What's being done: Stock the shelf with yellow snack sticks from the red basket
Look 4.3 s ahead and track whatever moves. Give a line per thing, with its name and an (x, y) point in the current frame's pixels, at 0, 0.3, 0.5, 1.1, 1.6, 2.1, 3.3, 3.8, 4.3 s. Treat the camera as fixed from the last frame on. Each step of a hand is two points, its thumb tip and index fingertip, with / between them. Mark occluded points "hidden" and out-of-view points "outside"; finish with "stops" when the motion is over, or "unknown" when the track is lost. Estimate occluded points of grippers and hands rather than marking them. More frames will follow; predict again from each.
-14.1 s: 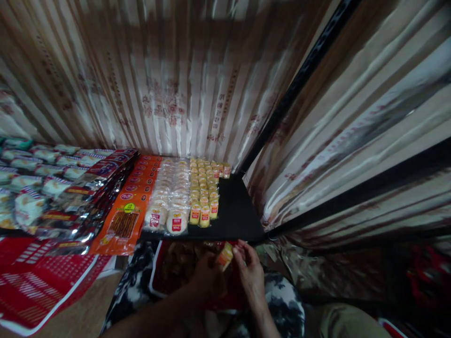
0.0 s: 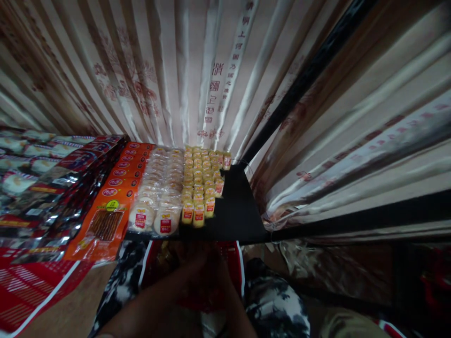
yellow snack stick: hidden (212, 250) (218, 257) (238, 213) (225, 192) stops

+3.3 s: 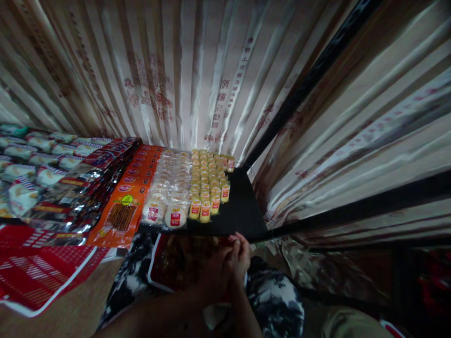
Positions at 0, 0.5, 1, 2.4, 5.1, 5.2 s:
yellow snack stick: hidden hidden (219, 250) (227, 199) stops

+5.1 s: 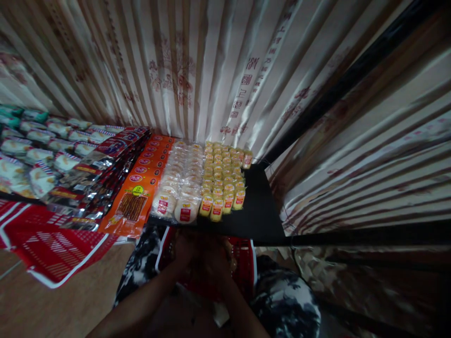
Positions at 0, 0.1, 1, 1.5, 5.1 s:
yellow snack stick: hidden hidden (217, 251) (221, 250) (238, 200)
left hand: (193, 238)/(195, 233) (192, 236)/(193, 228) (209, 259)/(209, 251) (218, 261)/(220, 245) unknown

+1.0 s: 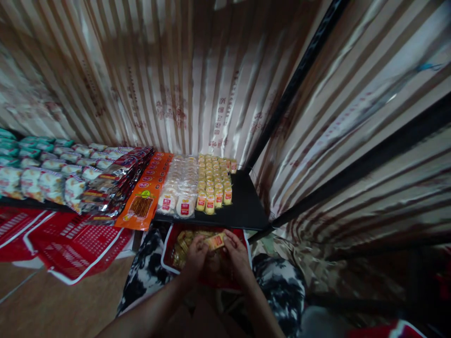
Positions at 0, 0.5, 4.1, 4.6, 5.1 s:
yellow snack stick: (215, 242) (217, 238) (228, 197) stops
left hand: (207, 242)/(207, 238) (214, 239)/(215, 229) unknown
right hand: (225, 238)/(224, 231) (224, 244)/(222, 240) (202, 273)/(196, 266) unknown

